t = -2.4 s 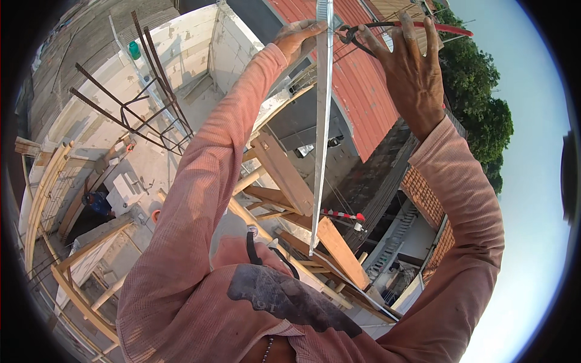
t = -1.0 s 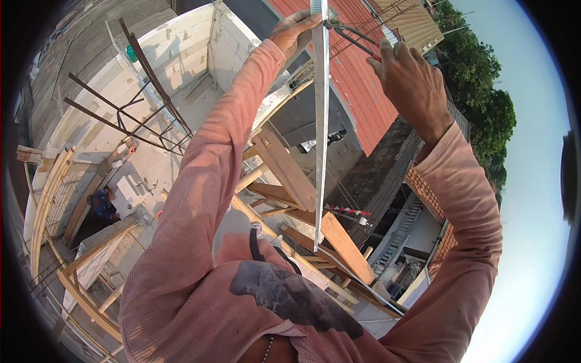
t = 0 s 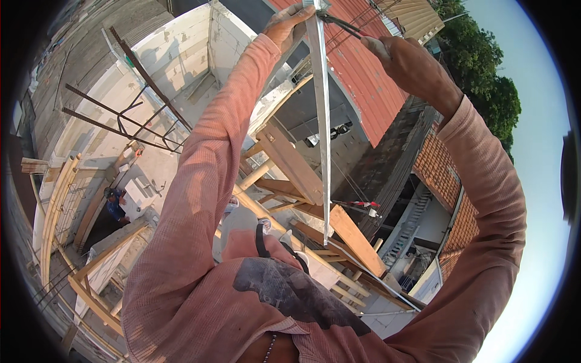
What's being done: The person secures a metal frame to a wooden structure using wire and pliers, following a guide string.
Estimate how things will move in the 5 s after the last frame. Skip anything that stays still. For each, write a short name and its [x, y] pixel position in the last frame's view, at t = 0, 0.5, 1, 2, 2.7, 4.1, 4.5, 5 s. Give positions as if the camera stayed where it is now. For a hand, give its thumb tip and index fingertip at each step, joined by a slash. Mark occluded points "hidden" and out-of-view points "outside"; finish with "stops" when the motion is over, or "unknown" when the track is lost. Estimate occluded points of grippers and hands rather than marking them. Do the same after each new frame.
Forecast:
red-handled pliers: [357, 33] [364, 36] [431, 72] [352, 239] [341, 235] [342, 230] stops
white pipe spool with plumb line string: hidden hidden hidden hidden hidden [336, 287] [397, 321] [444, 334]
left hand: [307, 5]/[319, 6] [302, 3]/[315, 4] outside [226, 233]/[217, 220] [230, 246]/[219, 225] [228, 238]/[220, 220] [244, 225]/[241, 210] [232, 215]/[231, 212]
right hand: [372, 50]/[381, 41] [372, 49]/[373, 40] [433, 85]/[430, 72] [342, 239]/[344, 238] [335, 237]/[342, 233] [339, 285]/[340, 282] [400, 321]/[401, 314] [438, 309]/[436, 301]

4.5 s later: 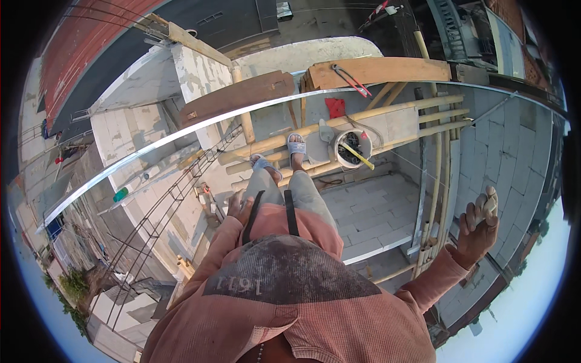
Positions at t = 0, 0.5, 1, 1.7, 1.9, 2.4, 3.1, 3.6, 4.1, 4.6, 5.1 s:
white pipe spool with plumb line string: [486, 207] [498, 356] hidden hidden hidden hidden hidden [32, 225] [28, 222] stops
left hand: [251, 197]/[241, 186] [246, 190]/[246, 185] [274, 240]/[277, 240] [292, 238]/[295, 238] [294, 237]/[297, 237] [298, 234]/[301, 235] [302, 226]/[305, 227] unknown
right hand: [489, 208]/[489, 185] [496, 314]/[511, 261] unknown

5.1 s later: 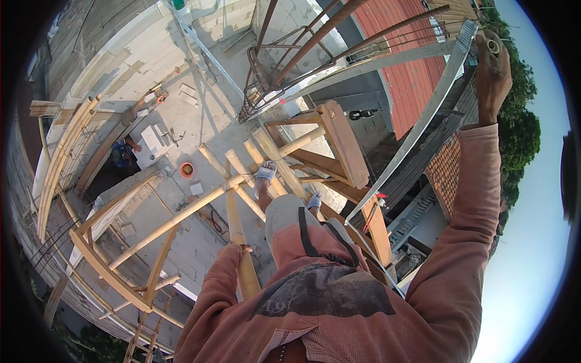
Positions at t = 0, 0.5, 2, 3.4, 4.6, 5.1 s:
white pipe spool with plumb line string: [493, 49] [483, 55] [484, 58] [484, 61] [483, 58] [487, 66]
right hand: [481, 37]/[488, 30] [471, 44]/[478, 34] [473, 44]/[478, 36] [472, 45]/[478, 37] [471, 44]/[477, 37] [474, 48]/[481, 41]

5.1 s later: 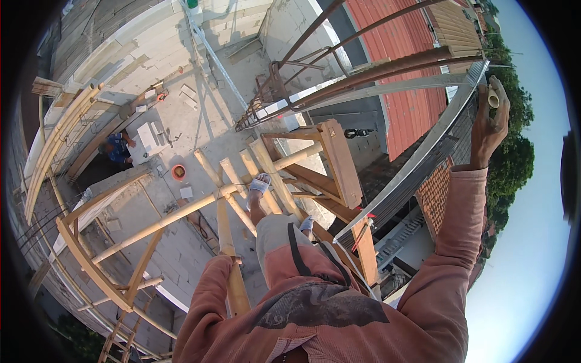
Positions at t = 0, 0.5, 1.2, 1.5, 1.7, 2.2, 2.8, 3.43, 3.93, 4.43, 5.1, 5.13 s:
white pipe spool with plumb line string: [493, 102] [530, 220] [492, 248] [493, 246] [479, 252] [451, 264] [425, 293] [413, 330] [386, 329] [345, 306] [329, 250] [329, 250]
left hand: [237, 254]/[226, 250] [255, 217]/[247, 207] [488, 256]/[501, 234] [504, 250]/[495, 237] [496, 241]/[481, 244] [466, 254]/[451, 258] [436, 289]/[431, 279] [427, 318]/[416, 320] [392, 321]/[377, 324] [342, 268]/[328, 262] [271, 230]/[259, 224] [269, 230]/[256, 224]
right hand: [483, 84]/[491, 77] [527, 216]/[538, 210] [493, 252]/[492, 231] [464, 264]/[454, 242] [431, 261]/[411, 255] [433, 274]/[414, 276] [430, 294]/[417, 291] [419, 332]/[412, 324] [395, 330]/[387, 325] [349, 307]/[345, 303] [324, 251]/[329, 252] [332, 247]/[338, 248]

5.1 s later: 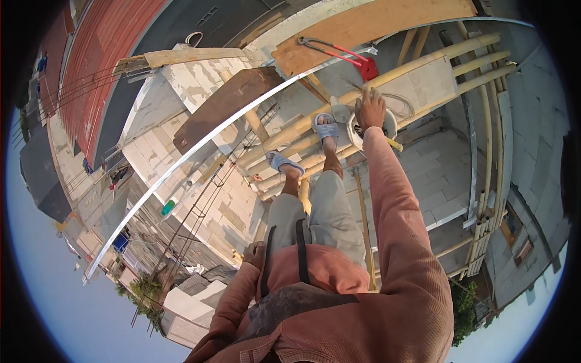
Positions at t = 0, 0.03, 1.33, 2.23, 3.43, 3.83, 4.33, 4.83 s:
red-handled pliers: [332, 50] [332, 50] [272, 209] [222, 248] [71, 270] [76, 269] [82, 277] [91, 281]
left hand: [261, 240]/[261, 241] [261, 241]/[261, 243] [108, 279]/[108, 265] [83, 253]/[83, 238] [83, 260]/[78, 250] stops
right hand: [364, 106]/[371, 93] [358, 93]/[363, 79] [286, 194]/[282, 177] [236, 230]/[244, 220] [76, 274]/[76, 268] [75, 273]/[74, 269] [83, 281]/[83, 274] [90, 281]/[91, 279]

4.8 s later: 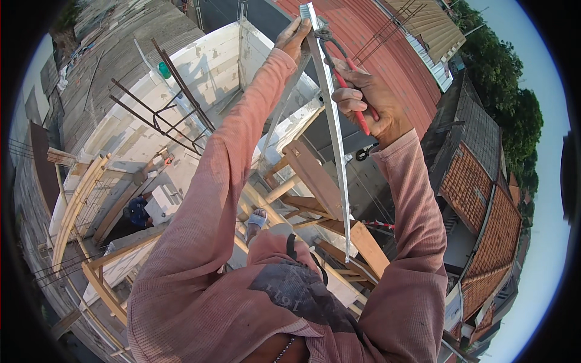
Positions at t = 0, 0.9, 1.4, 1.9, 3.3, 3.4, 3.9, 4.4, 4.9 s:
red-handled pliers: [347, 74] [311, 73] [334, 82] [353, 118] [380, 192] [372, 208] [322, 269] [294, 288] [299, 278]
left hand: [307, 18]/[314, 14] [306, 17]/[313, 15] [305, 18]/[313, 18] [303, 20]/[309, 18] [292, 17]/[300, 18] [289, 19]/[297, 18] [263, 75]/[258, 69] [251, 261]/[246, 238] [243, 267]/[245, 237]
right hand: [343, 64]/[338, 63] [336, 69]/[313, 57] [356, 75]/[327, 65] [366, 123]/[347, 113] [391, 209]/[379, 186] [381, 219]/[373, 199] [325, 270]/[322, 272] [299, 287]/[295, 289] [300, 277]/[299, 278]

